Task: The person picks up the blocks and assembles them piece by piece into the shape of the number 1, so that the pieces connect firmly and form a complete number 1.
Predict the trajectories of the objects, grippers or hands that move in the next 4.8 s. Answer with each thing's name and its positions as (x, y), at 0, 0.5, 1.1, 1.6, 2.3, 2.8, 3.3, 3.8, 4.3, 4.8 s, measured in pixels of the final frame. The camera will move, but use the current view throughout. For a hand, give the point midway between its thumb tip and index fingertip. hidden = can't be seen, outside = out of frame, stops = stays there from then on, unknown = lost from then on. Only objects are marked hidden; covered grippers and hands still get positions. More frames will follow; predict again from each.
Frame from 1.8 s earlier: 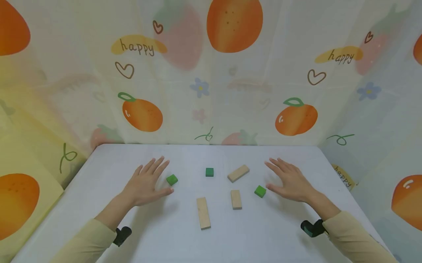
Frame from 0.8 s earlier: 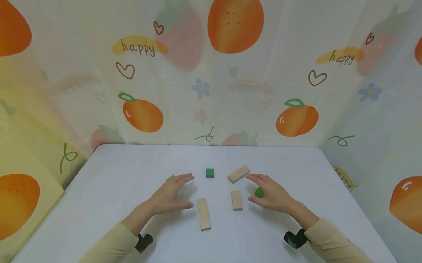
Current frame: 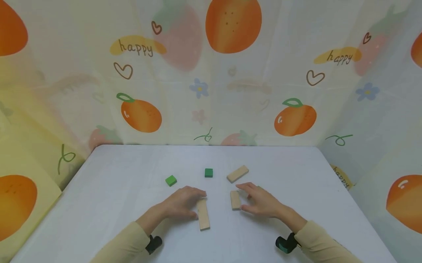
long wooden block: (203, 214) (203, 215) (204, 216) (205, 211) (210, 219) (214, 230) (218, 234) stops
short wooden block: (235, 200) (235, 200) (235, 200) (235, 200) (235, 199) (232, 199) (228, 202) (225, 205) (221, 209) (219, 214)
left hand: (197, 204) (198, 207) (195, 208) (195, 206) (198, 216) (202, 229) (206, 235) stops
right hand: (235, 196) (232, 197) (232, 198) (231, 199) (230, 198) (228, 197) (224, 200) (221, 204) (217, 208) (214, 213)

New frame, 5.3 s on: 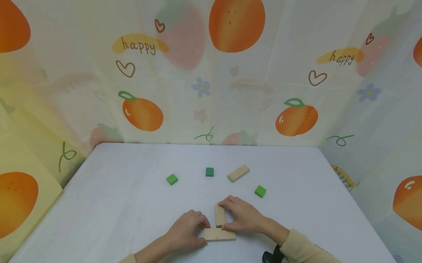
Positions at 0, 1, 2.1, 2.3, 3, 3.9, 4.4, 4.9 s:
right hand: (215, 215) (215, 215) (216, 206) (218, 197) (232, 173) stops

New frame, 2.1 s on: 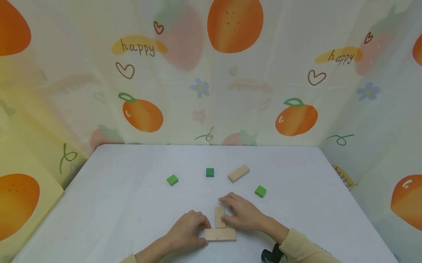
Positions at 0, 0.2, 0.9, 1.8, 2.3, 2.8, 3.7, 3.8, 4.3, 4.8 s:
right hand: (217, 207) (218, 197) (232, 173) (237, 172) (235, 172) (234, 173) (234, 173) (234, 174) (234, 174) (229, 176)

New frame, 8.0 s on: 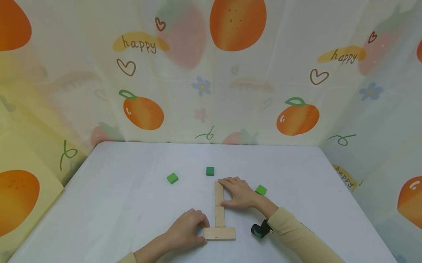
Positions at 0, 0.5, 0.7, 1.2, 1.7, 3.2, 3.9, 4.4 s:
light green square block: (261, 190) (261, 190) (261, 190) (261, 190) hidden (261, 190) (261, 189) (252, 183)
right hand: (215, 191) (216, 189) (217, 188) (225, 182) (242, 178) (256, 190) (255, 189) (247, 183)

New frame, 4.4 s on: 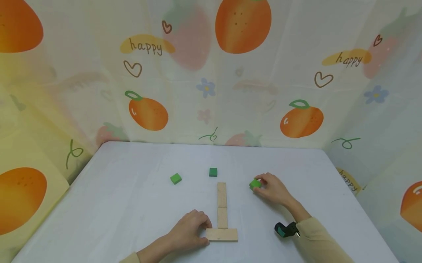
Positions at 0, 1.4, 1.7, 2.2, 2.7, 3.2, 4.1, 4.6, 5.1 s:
light green square block: (255, 184) (233, 175) (230, 175) (226, 175) stops
right hand: (250, 185) (228, 175) (224, 175) (220, 175) stops

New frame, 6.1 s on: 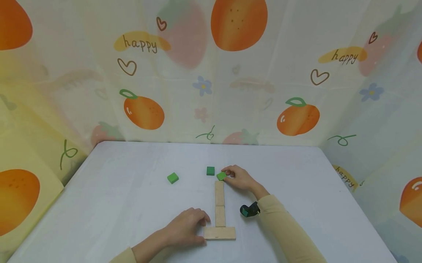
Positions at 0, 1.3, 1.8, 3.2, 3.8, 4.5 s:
left hand: (204, 231) (200, 176) (203, 171) (206, 171) (207, 175) (208, 178)

